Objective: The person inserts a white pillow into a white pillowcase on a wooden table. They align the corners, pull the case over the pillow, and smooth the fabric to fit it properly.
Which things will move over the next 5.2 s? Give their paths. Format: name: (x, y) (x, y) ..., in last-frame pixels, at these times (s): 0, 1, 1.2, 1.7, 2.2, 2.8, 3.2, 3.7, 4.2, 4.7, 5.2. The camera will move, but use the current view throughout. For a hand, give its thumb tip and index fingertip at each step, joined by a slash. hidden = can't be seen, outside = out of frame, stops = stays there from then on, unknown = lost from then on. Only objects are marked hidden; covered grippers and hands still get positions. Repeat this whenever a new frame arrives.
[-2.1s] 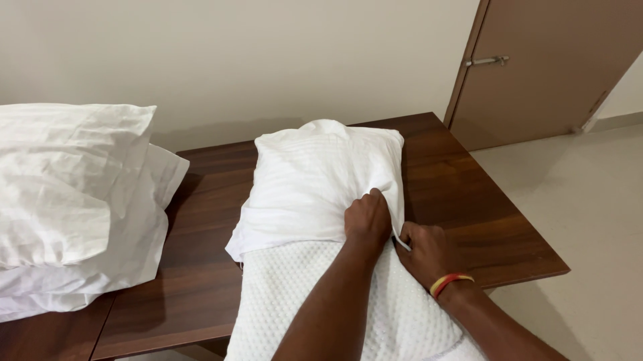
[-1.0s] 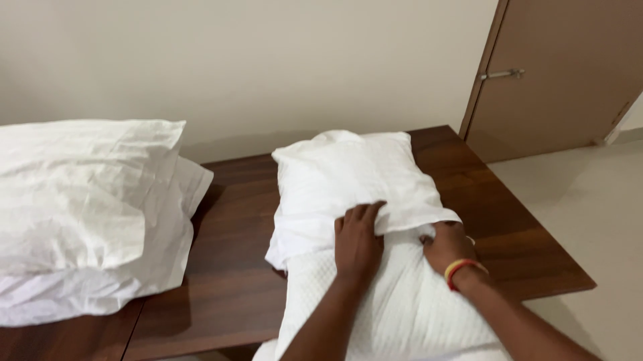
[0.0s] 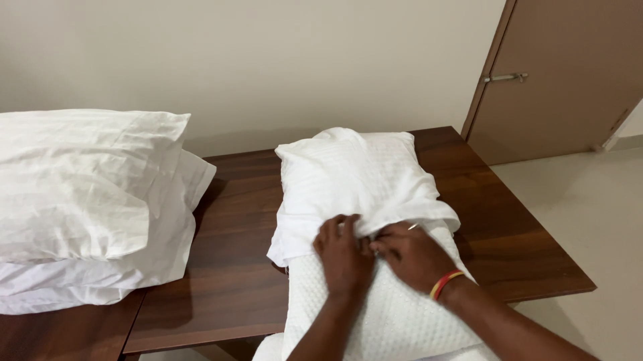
white textured pillow: (374, 286) (400, 290) (401, 288) (401, 288) (401, 286) (405, 287) (404, 288) (402, 271) (403, 289) (388, 291) (386, 276)
left hand: (368, 240)/(361, 216) (291, 269)/(287, 263) (291, 278)/(293, 268) (290, 268)/(285, 262) (292, 272)/(289, 258) (297, 281)/(297, 276) (299, 271)/(286, 253) (311, 254)/(294, 238) (292, 281)/(296, 267) (333, 255)/(301, 228) (369, 267)/(345, 206)
right hand: (378, 252)/(376, 247) (319, 299)/(311, 261) (317, 287)/(325, 269) (323, 274)/(330, 243) (306, 282)/(319, 257) (319, 263)/(323, 264) (298, 264)/(319, 246) (334, 205)/(337, 201) (311, 276)/(313, 253) (347, 234)/(342, 236) (382, 189)/(386, 186)

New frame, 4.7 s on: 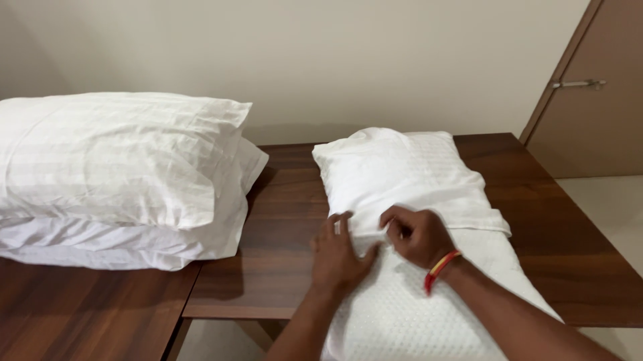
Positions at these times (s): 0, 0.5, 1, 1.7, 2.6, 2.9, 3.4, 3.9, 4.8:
white textured pillow: (427, 283) (423, 271) (428, 275) (417, 271) (421, 284) (412, 286) (417, 287) (418, 287) (417, 295)
left hand: (374, 244)/(344, 216) (406, 261)/(387, 199) (405, 261)/(384, 204) (405, 255)/(367, 212) (400, 253)/(368, 212) (393, 256)/(367, 222) (374, 256)/(375, 248) (378, 264)/(379, 252) (423, 250)/(422, 239)
right hand: (390, 224)/(384, 226) (424, 186)/(429, 183) (420, 202)/(421, 199) (414, 223)/(417, 205) (438, 238)/(434, 229) (410, 270)/(403, 255) (399, 268)/(406, 243) (402, 269)/(420, 249) (428, 257)/(430, 247)

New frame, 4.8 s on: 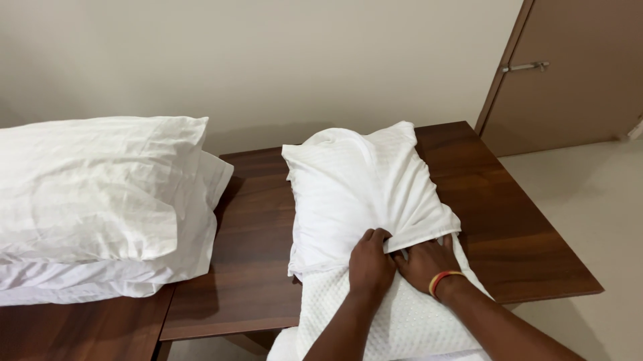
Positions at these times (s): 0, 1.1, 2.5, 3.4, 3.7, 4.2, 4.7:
white textured pillow: (387, 291) (382, 276) (372, 273) stops
left hand: (388, 248)/(387, 237) (397, 257)/(385, 218) (452, 213)/(449, 210) (440, 241)/(432, 203) (451, 244)/(441, 217) (441, 237)/(426, 220) (433, 219)/(426, 208)
right hand: (395, 253)/(396, 242) (425, 224)/(439, 220) (437, 233)/(442, 236) (462, 228)/(471, 220) (455, 241)/(454, 226) (456, 234)/(454, 226) (449, 239)/(452, 230)

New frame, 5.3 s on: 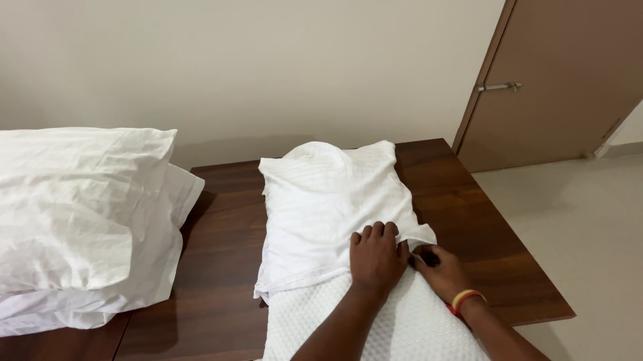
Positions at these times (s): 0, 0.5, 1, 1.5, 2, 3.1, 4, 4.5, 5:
white textured pillow: (360, 309) (360, 312) (364, 312) (363, 315) (364, 316) (375, 317) (375, 314) stops
left hand: (407, 247)/(393, 235) (420, 276)/(421, 269) (381, 264)/(370, 266) (335, 283)/(325, 256) (326, 295)/(322, 274) (272, 293)/(264, 283) (257, 294)/(265, 291) (274, 297)/(277, 286) (274, 289)/(271, 275)
right hand: (416, 256)/(421, 254) (427, 258)/(429, 243) (401, 252)/(411, 246) (350, 291)/(360, 281) (343, 294)/(351, 275) (295, 317)/(298, 279) (280, 306)/(301, 272) (294, 259)/(294, 255) (301, 304)/(286, 279)

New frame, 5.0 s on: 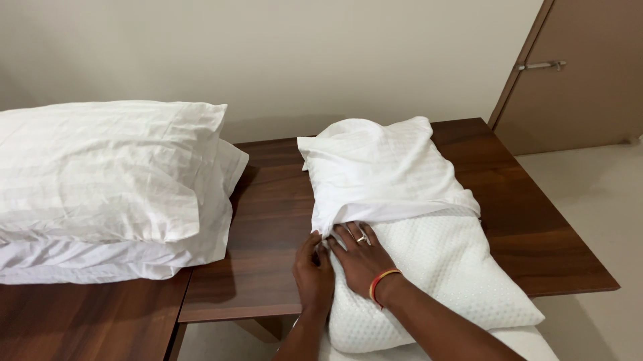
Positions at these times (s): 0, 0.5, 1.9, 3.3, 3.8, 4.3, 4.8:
white pillowcase: (382, 174) (387, 183) (386, 177) (377, 187) (377, 185) (367, 195) (369, 191)
white textured pillow: (417, 269) (425, 277) (416, 272) (407, 274) (408, 270) (392, 279) (390, 281)
left hand: (323, 248)/(320, 235) (320, 266)/(326, 254) (356, 246)/(362, 237) (414, 227)/(413, 224) (428, 228)/(419, 220) (475, 217)/(476, 214) (471, 231)/(441, 232)
right hand: (347, 261)/(332, 240) (347, 266)/(349, 248) (383, 235)/(387, 222) (430, 232)/(427, 218) (445, 224)/(451, 211) (436, 239)/(452, 232) (464, 232)/(462, 225)

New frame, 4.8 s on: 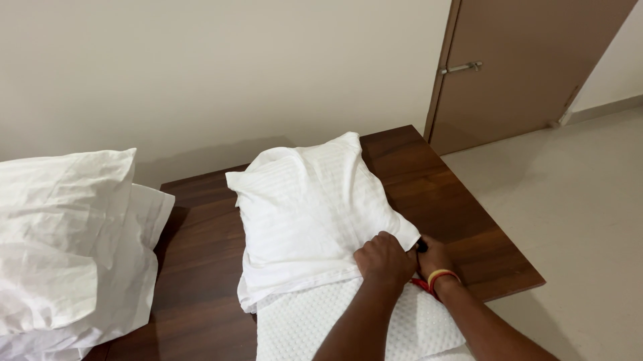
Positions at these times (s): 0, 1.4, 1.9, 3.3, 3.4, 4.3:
white pillowcase: (313, 216) (310, 213) (317, 214) (321, 215) (320, 214) (325, 223)
white textured pillow: (344, 311) (350, 297) (350, 302) (349, 316) (349, 317) (360, 314)
left hand: (415, 250)/(388, 253) (361, 228)/(369, 234) (398, 254)/(377, 238) (321, 284)/(284, 254) (317, 283)/(285, 265) (258, 313)/(258, 298)
right hand: (415, 245)/(412, 237) (401, 268)/(404, 266) (403, 255)/(399, 241) (365, 302)/(354, 278) (337, 317)/(330, 285) (310, 329)/(282, 306)

